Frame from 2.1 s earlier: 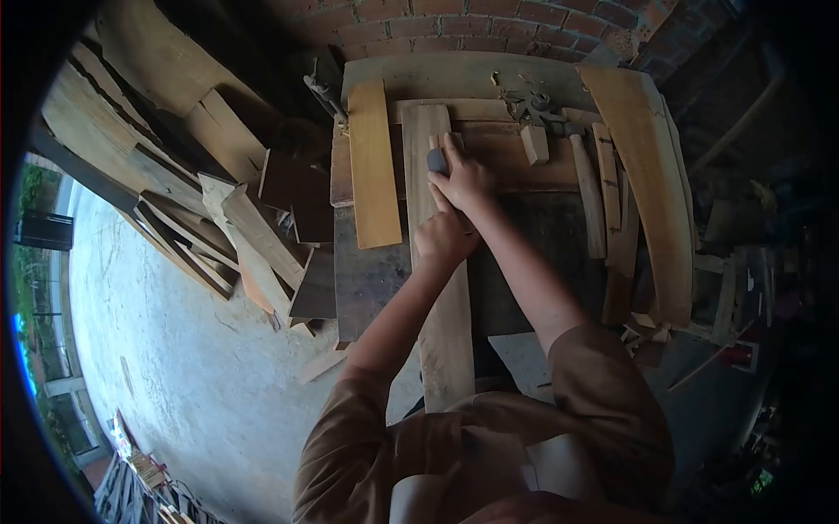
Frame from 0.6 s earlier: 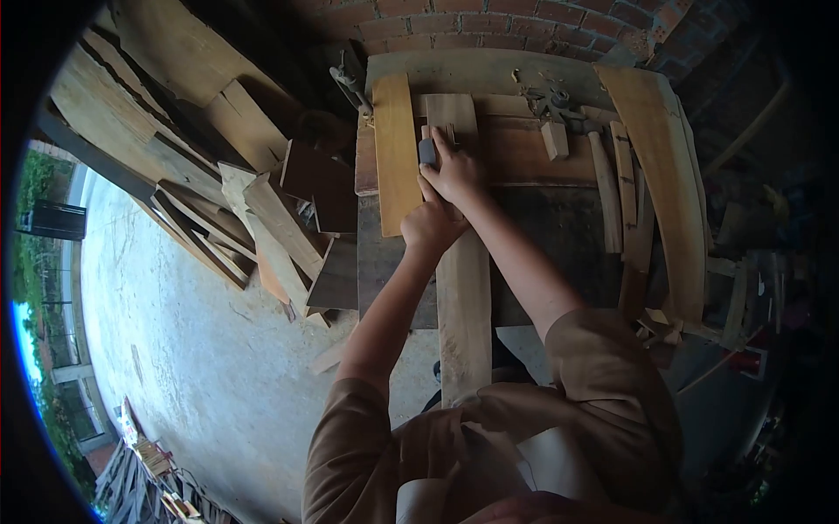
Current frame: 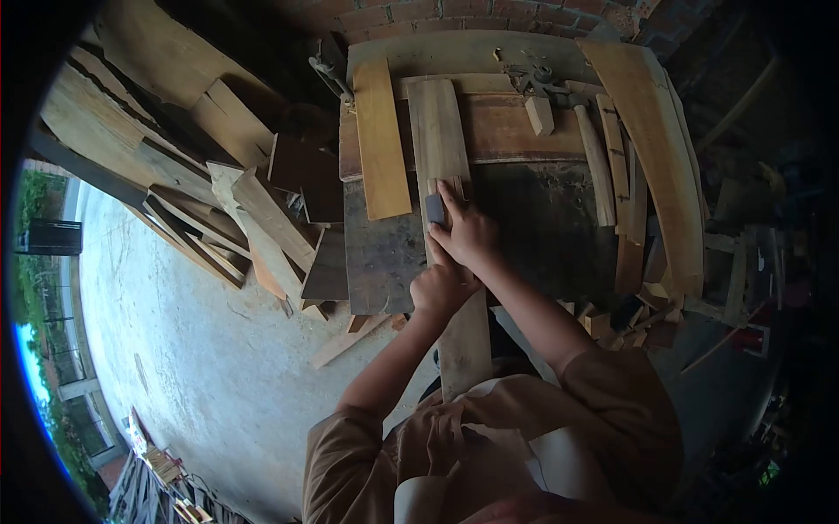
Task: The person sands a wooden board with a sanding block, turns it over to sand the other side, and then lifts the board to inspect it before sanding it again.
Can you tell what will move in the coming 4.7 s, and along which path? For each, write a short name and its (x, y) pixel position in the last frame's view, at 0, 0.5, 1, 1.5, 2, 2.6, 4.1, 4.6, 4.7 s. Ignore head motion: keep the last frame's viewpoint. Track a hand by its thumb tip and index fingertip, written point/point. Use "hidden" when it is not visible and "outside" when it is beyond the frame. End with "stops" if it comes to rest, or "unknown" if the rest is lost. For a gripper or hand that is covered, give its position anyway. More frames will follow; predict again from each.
wooden sanding block with grey sandpaper: (442, 215) (428, 144) (456, 198) (446, 113) (458, 269) (416, 132) (469, 301) (445, 79) (446, 89)
left hand: (485, 279)/(422, 235) (469, 201)/(409, 164) (493, 267)/(434, 215) (487, 166)/(427, 132) (496, 332)/(437, 288) (460, 187)/(397, 153) (494, 363)/(447, 324) (478, 127)/(428, 90) (478, 138)/(429, 107)
right hand: (432, 227)/(444, 181) (417, 156)/(429, 115) (446, 209)/(460, 165) (435, 125)/(446, 89) (449, 281)/(458, 235) (405, 145)/(415, 104) (456, 320)/(474, 270) (432, 85)/(448, 57) (433, 96)/(450, 66)

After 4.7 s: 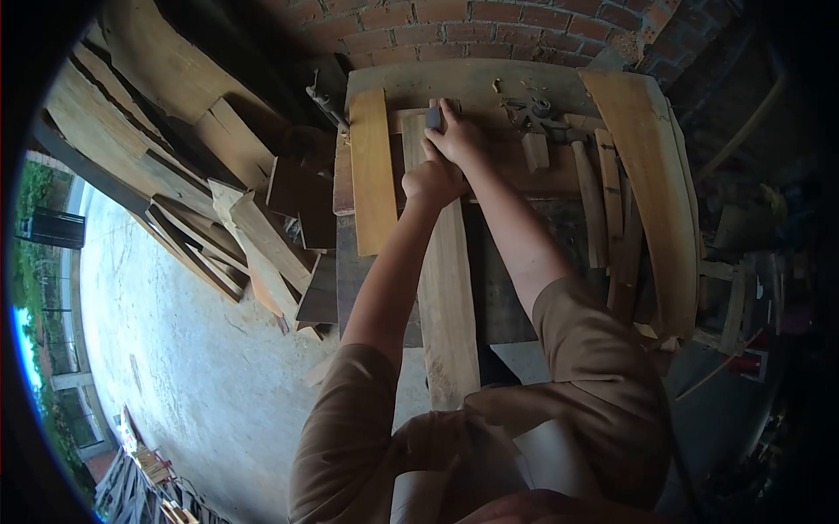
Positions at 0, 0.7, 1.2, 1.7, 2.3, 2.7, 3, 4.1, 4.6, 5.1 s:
wooden sanding block with grey sandpaper: (440, 126) (451, 266) (435, 162) (435, 316) (398, 156) (438, 344) (422, 195) (440, 165) (437, 267) (416, 237)
left hand: (470, 178)/(423, 144) (478, 334)/(430, 282) (470, 213)/(414, 180) (469, 374)/(415, 333) (437, 216)/(377, 177) (469, 401)/(418, 361) (454, 261)/(400, 210) (469, 233)/(419, 182) (468, 334)/(417, 285) (459, 301)/(398, 258)
right hand: (427, 132)/(446, 100) (441, 278)/(457, 233) (423, 172)/(438, 133) (425, 330)/(435, 285) (386, 171)/(397, 132) (428, 362)/(438, 321) (410, 205)/(422, 163) (429, 174)/(441, 138) (428, 280)/(439, 238) (408, 250)/(417, 208)

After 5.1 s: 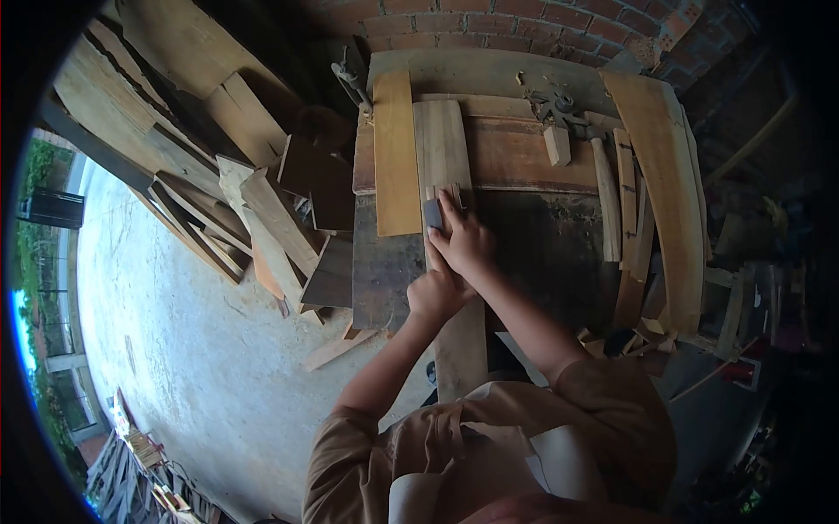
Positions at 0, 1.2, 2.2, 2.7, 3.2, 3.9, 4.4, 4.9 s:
wooden sanding block with grey sandpaper: (440, 220) (444, 172) (472, 229) (461, 138) (467, 320) (431, 131) (458, 312) (416, 100)
left hand: (480, 286)/(420, 239) (481, 236)/(422, 190) (495, 303)/(450, 247) (490, 201)/(440, 155) (488, 385)/(445, 335) (470, 186)/(411, 149) (485, 376)/(436, 329) (451, 150)/(395, 115)
right hand: (431, 233)/(443, 190) (434, 185)/(444, 144) (463, 241)/(476, 200) (449, 145)/(461, 113) (458, 332)/(471, 291) (421, 140)/(430, 106) (446, 330)/(460, 285) (399, 108)/(415, 79)

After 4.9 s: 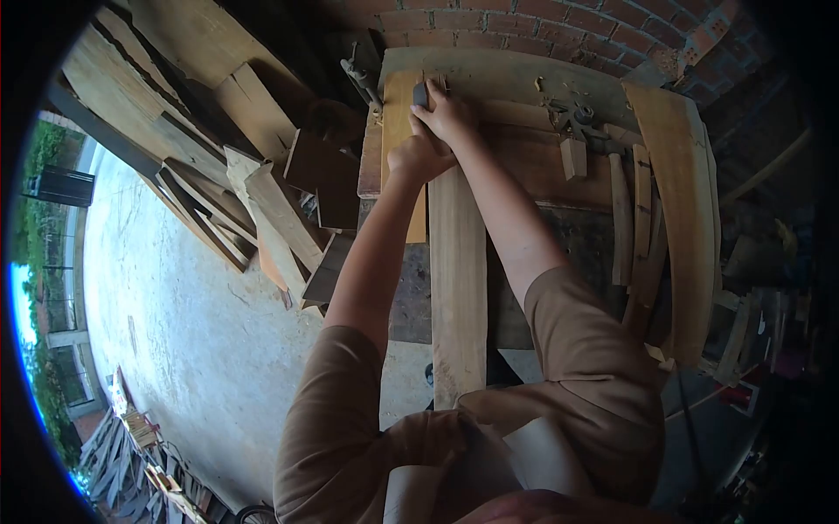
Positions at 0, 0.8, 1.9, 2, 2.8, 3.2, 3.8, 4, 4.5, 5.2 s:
wooden sanding block with grey sandpaper: (427, 103) (460, 223) (477, 252) (480, 213) (460, 350) (466, 194) (446, 322) (447, 340) (440, 109) (457, 312)
left hand: (462, 159)/(405, 118) (480, 295)/(435, 238) (492, 328)/(450, 265) (495, 293)/(453, 226) (485, 410)/(433, 363) (492, 270)/(441, 209) (469, 389)/(423, 335) (468, 404)/(423, 352) (465, 173)/(416, 122) (473, 378)/(433, 327)
right hand: (409, 111)/(428, 80) (447, 233)/(467, 195) (463, 263)/(486, 224) (467, 223)/(489, 187) (448, 364)/(468, 331) (454, 205)/(478, 169) (435, 338)/(458, 300) (435, 356)/(455, 317) (428, 115)/(445, 86) (445, 327)/(465, 288)

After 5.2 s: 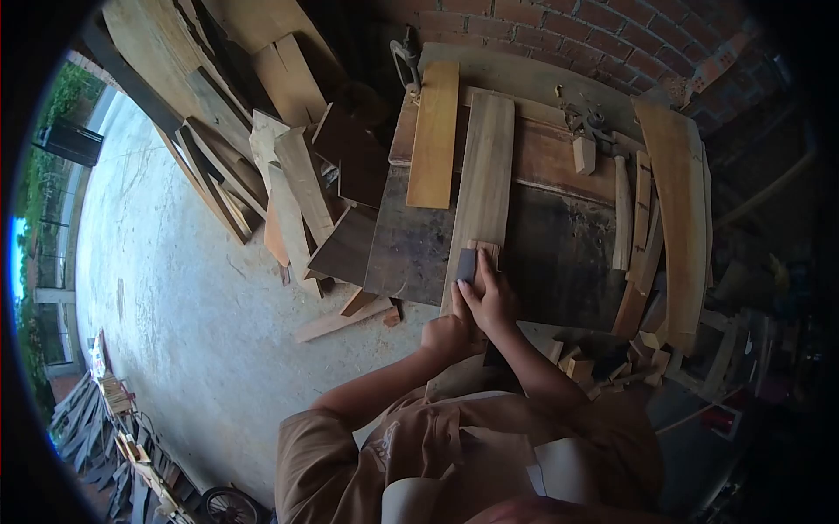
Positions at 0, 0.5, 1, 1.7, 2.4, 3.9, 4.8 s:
wooden sanding block with grey sandpaper: (473, 272) (499, 107) (482, 324) (516, 92) (483, 290) (494, 157) (463, 312)
left hand: (482, 340)/(449, 286) (519, 175)/(477, 120) (492, 389)/(455, 337) (535, 148)/(497, 99) (494, 360)/(460, 303) (503, 230)/(471, 167) (480, 372)/(441, 329)
right hand: (461, 285)/(484, 249) (487, 116)/(504, 96) (470, 338)/(497, 298) (502, 95)/(518, 76) (473, 301)/(496, 264) (486, 163)/(506, 138) (455, 325)/(480, 289)

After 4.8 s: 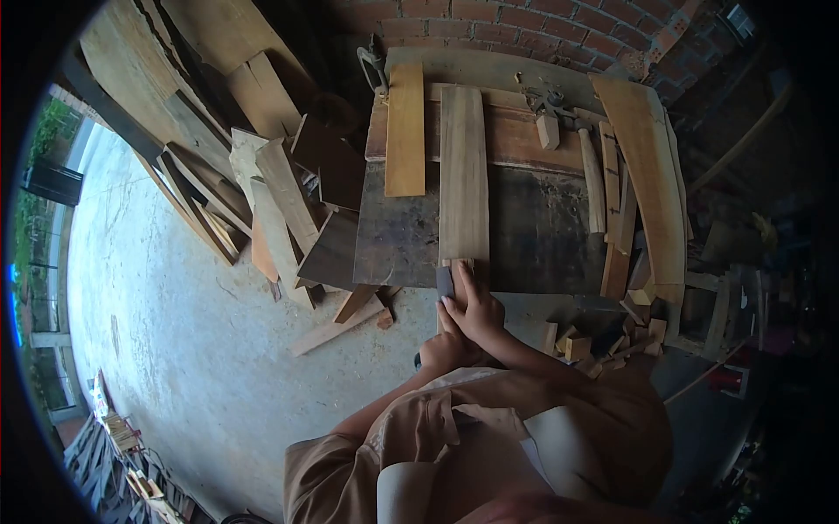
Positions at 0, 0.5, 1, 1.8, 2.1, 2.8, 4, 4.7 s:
wooden sanding block with grey sandpaper: (451, 288) (442, 108) (457, 206) (453, 95) (456, 153) (465, 208) (499, 262) (502, 329)
long pale wooden board: (464, 219) (464, 219) (464, 219) (464, 219) (464, 219) (458, 163) (458, 165) (461, 232)
left hand: (476, 346)/(432, 310) (470, 162)/(426, 118) (479, 267)/(441, 216) (484, 145)/(436, 104) (486, 212)/(438, 166) (491, 277)/(447, 223) (455, 221)/(449, 230) (446, 329)/(442, 328)
right hand: (445, 301)/(464, 262) (436, 113)/(452, 91) (451, 215)/(463, 180) (442, 98)/(455, 79) (445, 160)/(458, 134) (458, 215)/(471, 181) (490, 265)/(522, 220) (494, 329)/(529, 282)

